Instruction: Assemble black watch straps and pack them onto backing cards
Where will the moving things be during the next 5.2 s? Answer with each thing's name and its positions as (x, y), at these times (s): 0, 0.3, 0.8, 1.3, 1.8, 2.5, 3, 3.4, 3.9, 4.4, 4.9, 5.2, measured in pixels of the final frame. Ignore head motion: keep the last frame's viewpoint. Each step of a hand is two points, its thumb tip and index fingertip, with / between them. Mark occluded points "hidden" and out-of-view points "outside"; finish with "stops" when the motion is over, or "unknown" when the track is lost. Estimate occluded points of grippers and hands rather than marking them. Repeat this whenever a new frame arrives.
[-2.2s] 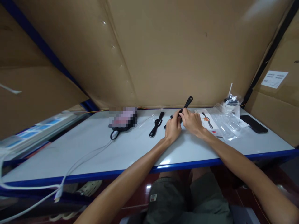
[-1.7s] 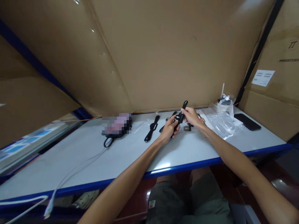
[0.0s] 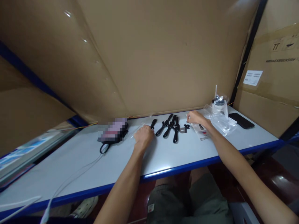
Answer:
black watch with strap: (152, 127) (155, 128) (157, 121) (160, 119) (160, 117) (169, 119) (169, 119) (170, 118) (169, 118) (164, 119) (166, 119) (166, 121)
small rectangular watch case frame: (183, 130) (183, 130) (183, 130) (183, 132) (182, 130) (171, 118) (170, 118) (170, 118) (170, 117) (165, 118) (167, 118) (167, 121)
small black watch part: (187, 126) (187, 126) (187, 126) (187, 126) (187, 126) (187, 126) (187, 126) (187, 126) (187, 126) (187, 126) (187, 126) (182, 124)
left hand: (152, 130)/(148, 130) (154, 130)/(153, 130) (159, 120)/(160, 122) (162, 118)/(165, 120) (163, 116)/(164, 122) (171, 118)/(170, 125) (172, 119)/(171, 125) (172, 119)/(170, 125) (172, 119)/(170, 126) (168, 119)/(169, 123) (169, 120)/(170, 124) (168, 123)/(169, 124)
right hand: (187, 122)/(188, 121) (188, 118)/(187, 119) (184, 131)/(182, 126) (186, 135)/(186, 130) (184, 131)/(185, 129) (173, 120)/(176, 121) (172, 118)/(175, 122) (172, 118)/(175, 120) (172, 117)/(175, 121) (187, 119)/(187, 120) (186, 125)/(188, 123) (187, 125)/(186, 125)

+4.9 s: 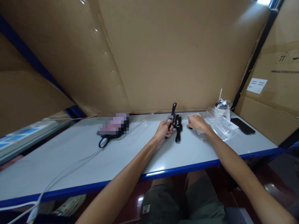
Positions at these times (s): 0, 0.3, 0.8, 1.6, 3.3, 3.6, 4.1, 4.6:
black watch with strap: (171, 118) (171, 120) (172, 122) (175, 121) (176, 117) (177, 119) (177, 122) (177, 127)
small black watch part: (189, 127) (185, 125) (175, 120) hidden hidden hidden hidden hidden
left hand: (172, 120)/(173, 124) (171, 123)/(172, 123) (171, 119)/(174, 125) (176, 123)/(173, 126) (178, 119)/(173, 127) (178, 120)/(173, 126) (180, 123)/(176, 128) (181, 126)/(178, 128)
right hand: (188, 126)/(189, 125) (189, 126)/(188, 126) (178, 118)/(174, 120) (183, 115)/(177, 116) (188, 124)/(187, 124) (183, 111)/(183, 112) (177, 120)/(176, 121) (177, 122)/(176, 124)

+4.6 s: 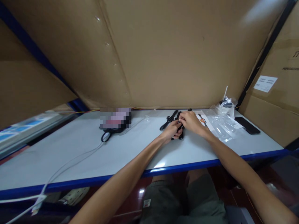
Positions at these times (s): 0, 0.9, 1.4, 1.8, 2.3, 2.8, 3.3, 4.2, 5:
left hand: (184, 123)/(181, 125) (180, 125)/(179, 124) (181, 127)/(177, 124) (180, 128)/(177, 124) (180, 128)/(177, 124) (180, 128)/(177, 125) (179, 128)/(177, 125) (180, 126)/(177, 124) (182, 125)/(181, 123)
right hand: (181, 119)/(179, 121) (179, 119)/(177, 119) (180, 117)/(178, 119) (178, 118)/(181, 123) (177, 117)/(181, 124) (177, 116)/(181, 123) (179, 115)/(182, 122) (180, 112)/(182, 119) (179, 111)/(181, 118)

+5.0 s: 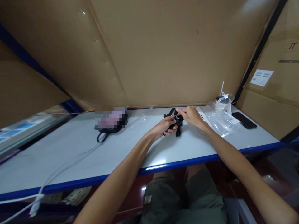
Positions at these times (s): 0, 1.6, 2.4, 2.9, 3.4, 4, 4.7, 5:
black watch with strap: (176, 119) (175, 118) (175, 114) (175, 113) stops
left hand: (178, 122)/(178, 120) (178, 120)/(180, 116) (176, 119)/(177, 110) (172, 119)/(175, 108) (171, 119)/(174, 108) (171, 119)/(174, 107) (170, 119)/(172, 106) (170, 119)/(168, 106)
right hand: (176, 109)/(177, 115) (177, 107)/(177, 114) (174, 113)/(174, 116) (177, 110)/(176, 116) (173, 113)/(174, 113) (175, 112)/(175, 118) (174, 115)/(174, 116) (173, 115)/(175, 115)

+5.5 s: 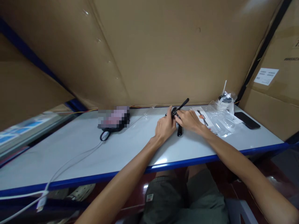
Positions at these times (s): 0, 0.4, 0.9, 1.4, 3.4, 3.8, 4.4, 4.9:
black watch with strap: (180, 130) (180, 130) (180, 130) (180, 130) hidden (181, 119) (177, 99) (165, 120)
black watch with strap: (175, 111) (175, 112) (160, 113) (162, 117) hidden hidden hidden hidden
clear plastic blister tray: hidden hidden hidden hidden (163, 117) (163, 120) (164, 125) (164, 130)
left hand: (173, 119)/(170, 106) (175, 118)/(173, 108) (161, 116)/(160, 115) (159, 117)/(158, 118) (165, 118)/(167, 113) (159, 110)/(167, 114) (163, 112)/(172, 117) (167, 115)/(174, 121)
right hand: (175, 116)/(176, 118) (175, 115)/(176, 117) (187, 106)/(188, 112) (189, 110)/(189, 113) unknown

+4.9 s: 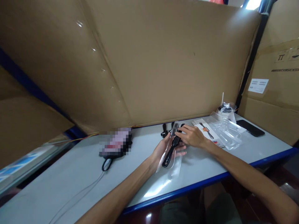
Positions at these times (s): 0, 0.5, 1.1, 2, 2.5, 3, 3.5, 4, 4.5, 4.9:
black watch with strap: (175, 142) (176, 140) (179, 120) (169, 139) (170, 140) (167, 140) (166, 139) stops
clear plastic blister tray: (171, 149) (171, 147) (164, 136) (168, 143) (169, 141) (169, 139) stops
left hand: (172, 133)/(180, 138) (174, 133)/(181, 137) (159, 126)/(165, 126) (164, 130)/(173, 132) (171, 135)/(174, 134) (170, 139)/(172, 132) (167, 135)/(172, 132) stops
right hand: (180, 135)/(176, 136) (181, 135)/(178, 135) (185, 125)/(185, 126) (172, 151)/(168, 146) (174, 151)/(167, 145) (177, 140)/(168, 139) (185, 130)/(180, 131) (194, 125)/(187, 124) (203, 118)/(197, 118) (219, 148)/(216, 149)

